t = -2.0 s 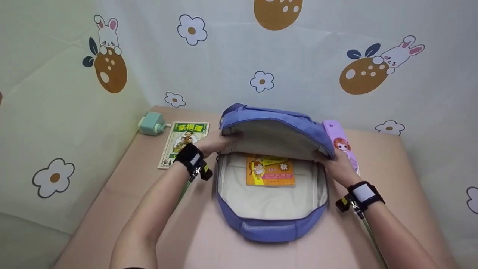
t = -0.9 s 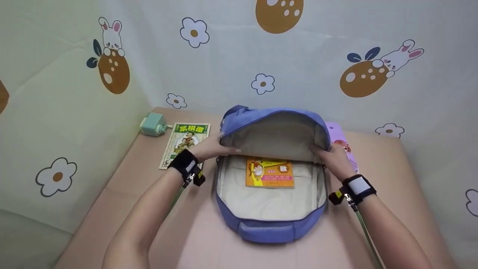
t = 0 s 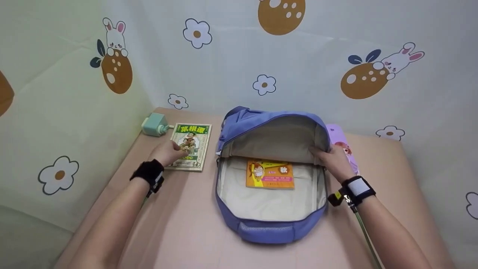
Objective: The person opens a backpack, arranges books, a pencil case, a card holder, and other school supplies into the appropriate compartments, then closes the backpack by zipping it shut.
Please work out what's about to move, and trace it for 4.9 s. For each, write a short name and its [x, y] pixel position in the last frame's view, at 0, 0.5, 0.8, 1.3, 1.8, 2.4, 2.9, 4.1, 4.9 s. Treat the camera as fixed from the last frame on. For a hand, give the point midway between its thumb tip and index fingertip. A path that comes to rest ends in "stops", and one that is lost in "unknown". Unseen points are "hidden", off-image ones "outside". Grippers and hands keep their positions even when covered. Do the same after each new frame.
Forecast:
green and cream illustrated book: [187, 146] [188, 146] [188, 146] [193, 145] [189, 139] [201, 123] [262, 175] [265, 179] [268, 168]
left hand: [181, 156] [172, 156] [174, 159] [177, 153] [169, 142] [175, 128] [232, 169] [246, 179] [250, 166]

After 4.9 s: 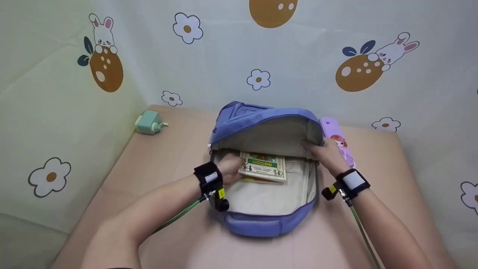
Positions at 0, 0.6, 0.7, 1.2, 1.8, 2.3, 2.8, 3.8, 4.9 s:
left hand: [246, 162] [238, 170] [234, 170] [207, 162] [219, 147] [214, 153] [215, 163] [215, 173] [283, 197]
right hand: [303, 148] [301, 148] [301, 148] [304, 151] [302, 153] [308, 159] [309, 169] [309, 176] [309, 180]

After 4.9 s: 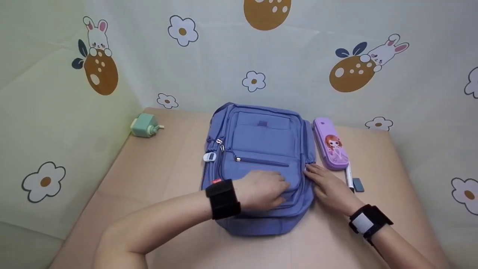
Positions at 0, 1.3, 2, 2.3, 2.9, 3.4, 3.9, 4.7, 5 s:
left hand: [280, 197] [291, 199] [291, 201] [292, 203] [307, 209] [304, 204] [304, 203] [273, 205] [271, 204]
right hand: [306, 179] [311, 170] [309, 171] [311, 171] [312, 170] [313, 172] [315, 188] stops

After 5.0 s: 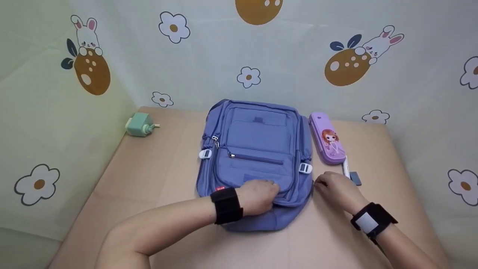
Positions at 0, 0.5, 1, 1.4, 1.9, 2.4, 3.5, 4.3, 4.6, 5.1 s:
left hand: [267, 200] [267, 201] [267, 203] [258, 205] [258, 202] [257, 201] [257, 197] [237, 194] stops
right hand: [312, 187] [311, 201] [308, 204] [309, 204] [308, 205] [300, 213] [299, 199] [297, 205] [286, 209] [271, 210]

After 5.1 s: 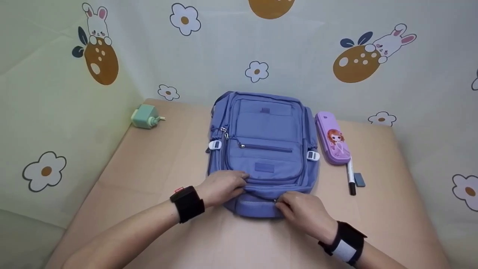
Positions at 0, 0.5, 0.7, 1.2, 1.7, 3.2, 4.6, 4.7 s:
left hand: [242, 190] [234, 191] [225, 187] [223, 183] [223, 181] [223, 182] [225, 203] [226, 202]
right hand: [276, 208] [277, 208] [277, 209] [275, 210] [247, 204] [273, 196] [271, 194] [267, 194]

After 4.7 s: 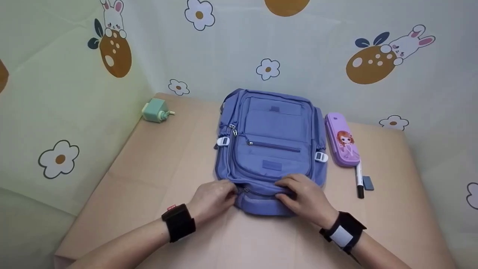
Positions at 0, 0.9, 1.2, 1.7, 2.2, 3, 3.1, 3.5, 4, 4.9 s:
left hand: [232, 199] [223, 191] [211, 181] [213, 183] [212, 183] [207, 164] [208, 161] [208, 161] [208, 161] [210, 145]
right hand: [274, 192] [262, 191] [262, 191] [253, 189] [243, 188] [244, 188] [244, 188] [244, 189] [229, 187] [235, 181]

